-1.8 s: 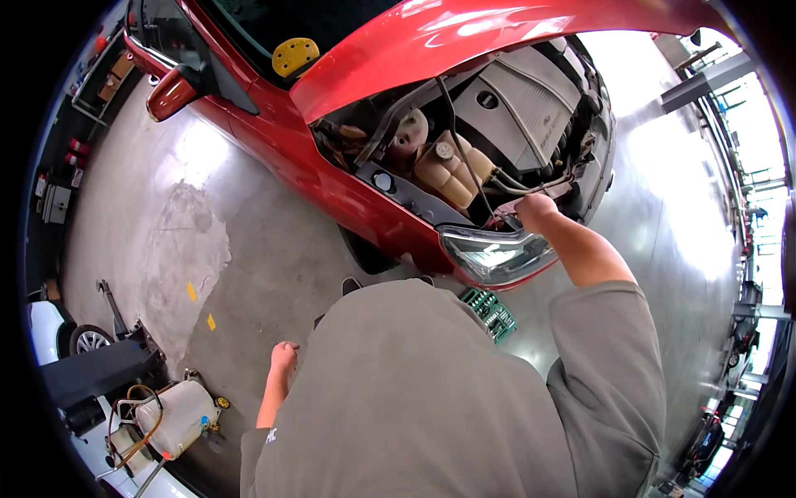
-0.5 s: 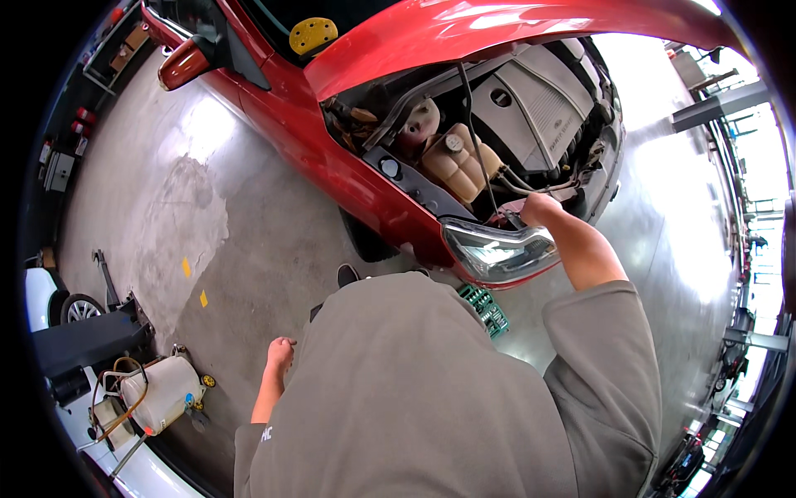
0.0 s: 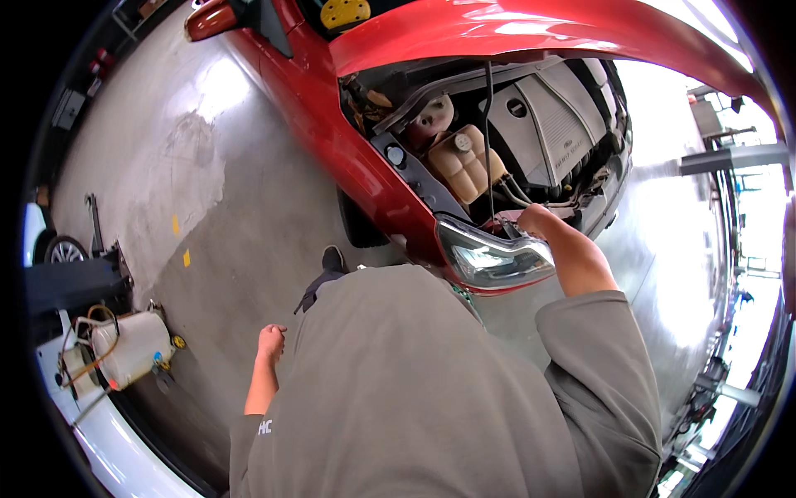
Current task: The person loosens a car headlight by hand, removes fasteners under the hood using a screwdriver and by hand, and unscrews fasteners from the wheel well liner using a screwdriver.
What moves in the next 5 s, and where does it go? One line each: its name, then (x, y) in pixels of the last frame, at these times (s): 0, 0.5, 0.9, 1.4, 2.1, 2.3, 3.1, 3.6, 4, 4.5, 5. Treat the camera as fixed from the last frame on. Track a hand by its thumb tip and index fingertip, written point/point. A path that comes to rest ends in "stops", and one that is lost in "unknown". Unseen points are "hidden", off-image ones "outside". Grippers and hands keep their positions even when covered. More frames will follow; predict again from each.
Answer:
black-handled screwdriver: hidden (529, 219) (529, 342) (417, 483) (480, 481) (472, 482) (558, 439) (629, 378) (642, 339) (672, 260) (674, 210)
handful of small dark fasteners: hidden hidden hidden (390, 366) (526, 451) (551, 443) (618, 373) hidden hidden hidden hidden
left hand: (277, 327)/(285, 329) (306, 384)/(311, 383) (258, 322)/(265, 325) (394, 356)/(403, 358) (530, 448)/(539, 444) (556, 438)/(559, 439) (621, 369)/(622, 370) (610, 321)/(610, 320) (638, 261)/(638, 262) (644, 233)/(642, 233) (643, 180)/(644, 181)
right hand: (523, 227)/(528, 231) (525, 220)/(530, 226) (523, 348)/(527, 343) (418, 474)/(415, 475) (480, 477)/(479, 474) (474, 477)/(473, 474) (556, 439)/(554, 440) (628, 374)/(626, 375) (641, 343)/(639, 344) (673, 263)/(671, 262) (677, 213)/(675, 211)

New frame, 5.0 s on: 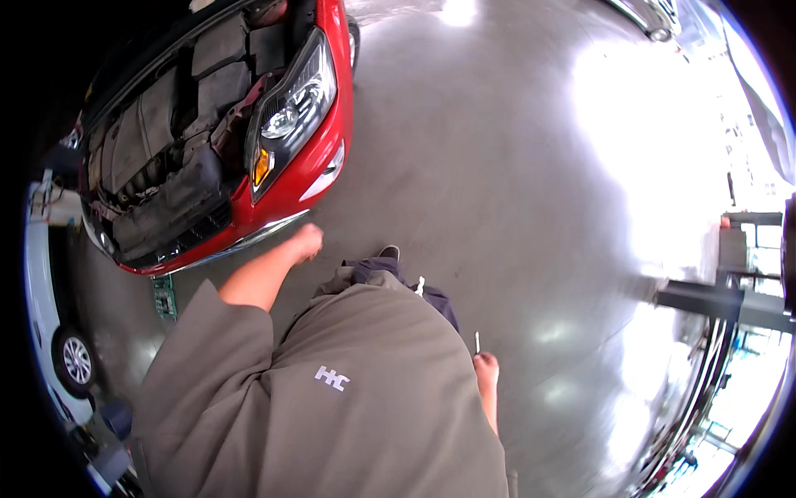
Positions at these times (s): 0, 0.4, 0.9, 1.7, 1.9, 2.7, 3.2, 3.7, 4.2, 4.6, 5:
black-handled screwdriver: (478, 349) (521, 214) (545, 72) (419, 49) (408, 48) (356, 109) (348, 116) (347, 122) stops
handful of small dark fasteners: hidden (426, 113) (437, 46) hidden hidden hidden hidden hidden hidden hidden hidden
left hand: (320, 239)/(325, 242) (430, 104)/(443, 104) (434, 42)/(440, 39) (423, 81)/(426, 77) (424, 77)/(429, 74) (365, 115)/(353, 124) (358, 108)/(346, 120) (351, 99)/(342, 113) stops
right hand: (478, 357)/(482, 352) (520, 316)/(519, 317) (549, 77)/(546, 74) (426, 45)/(422, 48) (415, 43)/(409, 46) (352, 101)/(352, 103) (344, 109)/(344, 110) stops

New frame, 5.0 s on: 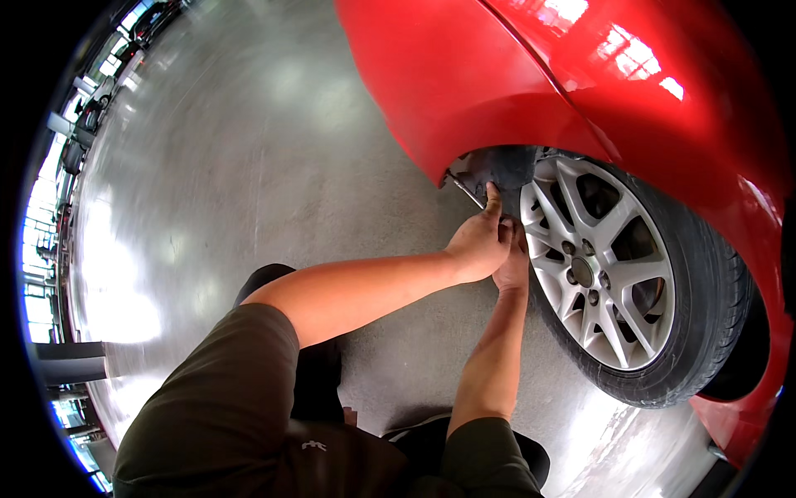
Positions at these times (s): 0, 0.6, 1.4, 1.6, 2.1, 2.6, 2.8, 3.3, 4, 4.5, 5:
left hand: (507, 228)/(485, 187) (505, 229)/(482, 188) (502, 231)/(480, 188) (503, 229)/(481, 184) (495, 230)/(477, 184) (490, 228)/(478, 182) (491, 228)/(478, 183) (499, 230)/(477, 184) stops

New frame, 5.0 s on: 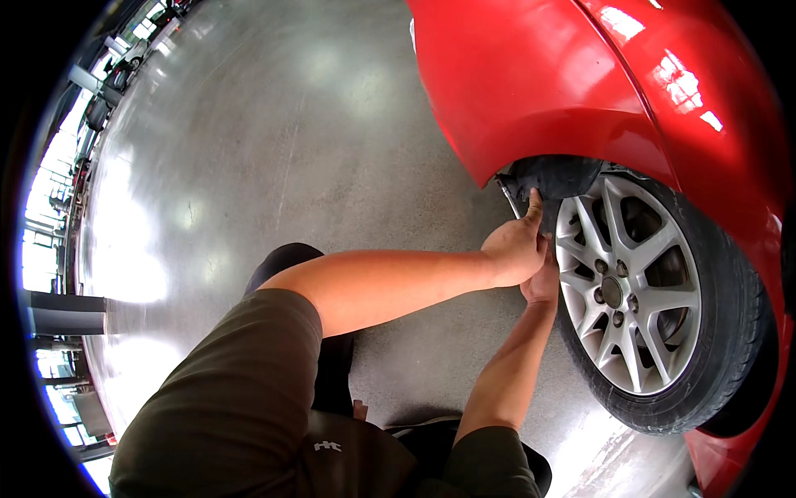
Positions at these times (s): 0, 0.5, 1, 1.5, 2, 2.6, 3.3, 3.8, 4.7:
black-handled screwdriver: (514, 208) (519, 209) (499, 209) (499, 198) (477, 273) (473, 307) stops
black plastic wheel well liner: (553, 178) (561, 179) (555, 175) (552, 174) (555, 146) (555, 146) (594, 126) (589, 122) (575, 115)
left hand: (542, 241)/(528, 195) (545, 242)/(531, 195) (540, 240)/(531, 194) (531, 232)/(527, 192) (500, 201)/(502, 190) (497, 158)/(489, 158) (519, 167)/(540, 143) (537, 195)/(567, 147) (484, 177)/(515, 154)
right hand: (545, 235)/(536, 230) (535, 241)/(534, 232) (507, 229)/(517, 213) (502, 213)/(511, 195) (470, 277)/(478, 262) (493, 231)/(507, 223) (556, 165)/(587, 143) (551, 155)/(578, 126) (543, 142)/(560, 112)

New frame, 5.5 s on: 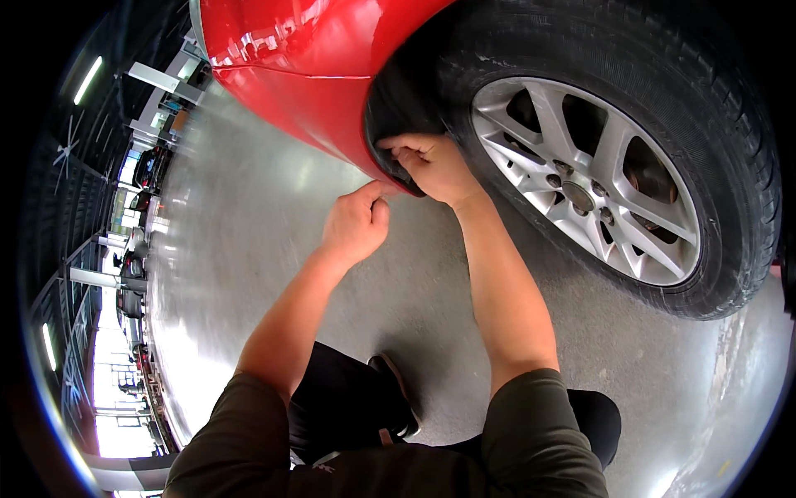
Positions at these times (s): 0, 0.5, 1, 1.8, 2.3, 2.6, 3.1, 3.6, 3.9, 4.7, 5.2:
black-handled screwdriver: (479, 298) (479, 298) (479, 298) (480, 307) (461, 206) (469, 202) (481, 193) (480, 184) (470, 191) (436, 196) (434, 193)
black plastic wheel well liner: (400, 108) (396, 111) (394, 112) (397, 119) (397, 121) (399, 122) (399, 126) (398, 127) (401, 137) stops
small metal screw: hidden hidden hidden hidden (434, 187) (419, 179) (414, 181) hidden hidden (416, 179) (414, 177)
left hand: (382, 202)/(393, 192) (389, 197)/(398, 163) (382, 192)/(396, 158) (386, 191)/(404, 161) (387, 187)/(402, 157) (389, 189)/(402, 158) (390, 189)/(402, 157) (391, 187)/(402, 157) (402, 198)/(409, 180) (466, 194)/(458, 211) (476, 185)/(471, 201)
right hand: (401, 150)/(389, 145) (427, 173)/(414, 164) (449, 189)/(440, 171) (481, 280)/(479, 254) (460, 206)/(435, 185) (450, 190)/(419, 175) (446, 186)/(413, 173) (441, 186)/(414, 174) (438, 182)/(418, 171) (435, 179)/(421, 173) (434, 174)/(426, 166)

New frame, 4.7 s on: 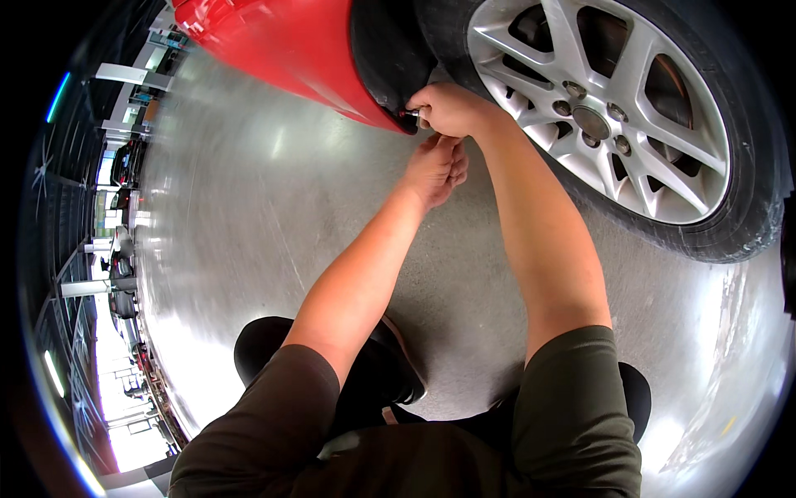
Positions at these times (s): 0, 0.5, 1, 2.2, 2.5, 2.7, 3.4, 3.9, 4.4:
black-handled screwdriver: (433, 120) (430, 118) (450, 110) (464, 104) (466, 103) (470, 101) (482, 105) (490, 117) (493, 120)
black plastic wheel well liner: (391, 60) (391, 60) (391, 60) (389, 44) (388, 39) (389, 33) (390, 31) (396, 45) (388, 44)
left hand: (462, 126)/(453, 145) (471, 117)/(467, 135) (460, 106)/(459, 128) (397, 102)/(397, 133) (394, 95)/(392, 130) (390, 93)/(392, 129) (387, 92)/(394, 133) (381, 87)/(393, 128) (376, 88)/(388, 129)
right hand: (425, 115)/(408, 110) (423, 109)/(414, 102) (481, 116)/(476, 109) (482, 104)/(483, 109) (482, 106)/(482, 107) (482, 107)/(481, 112) (482, 111)/(481, 109) (475, 112)/(479, 106) (471, 116)/(473, 113)

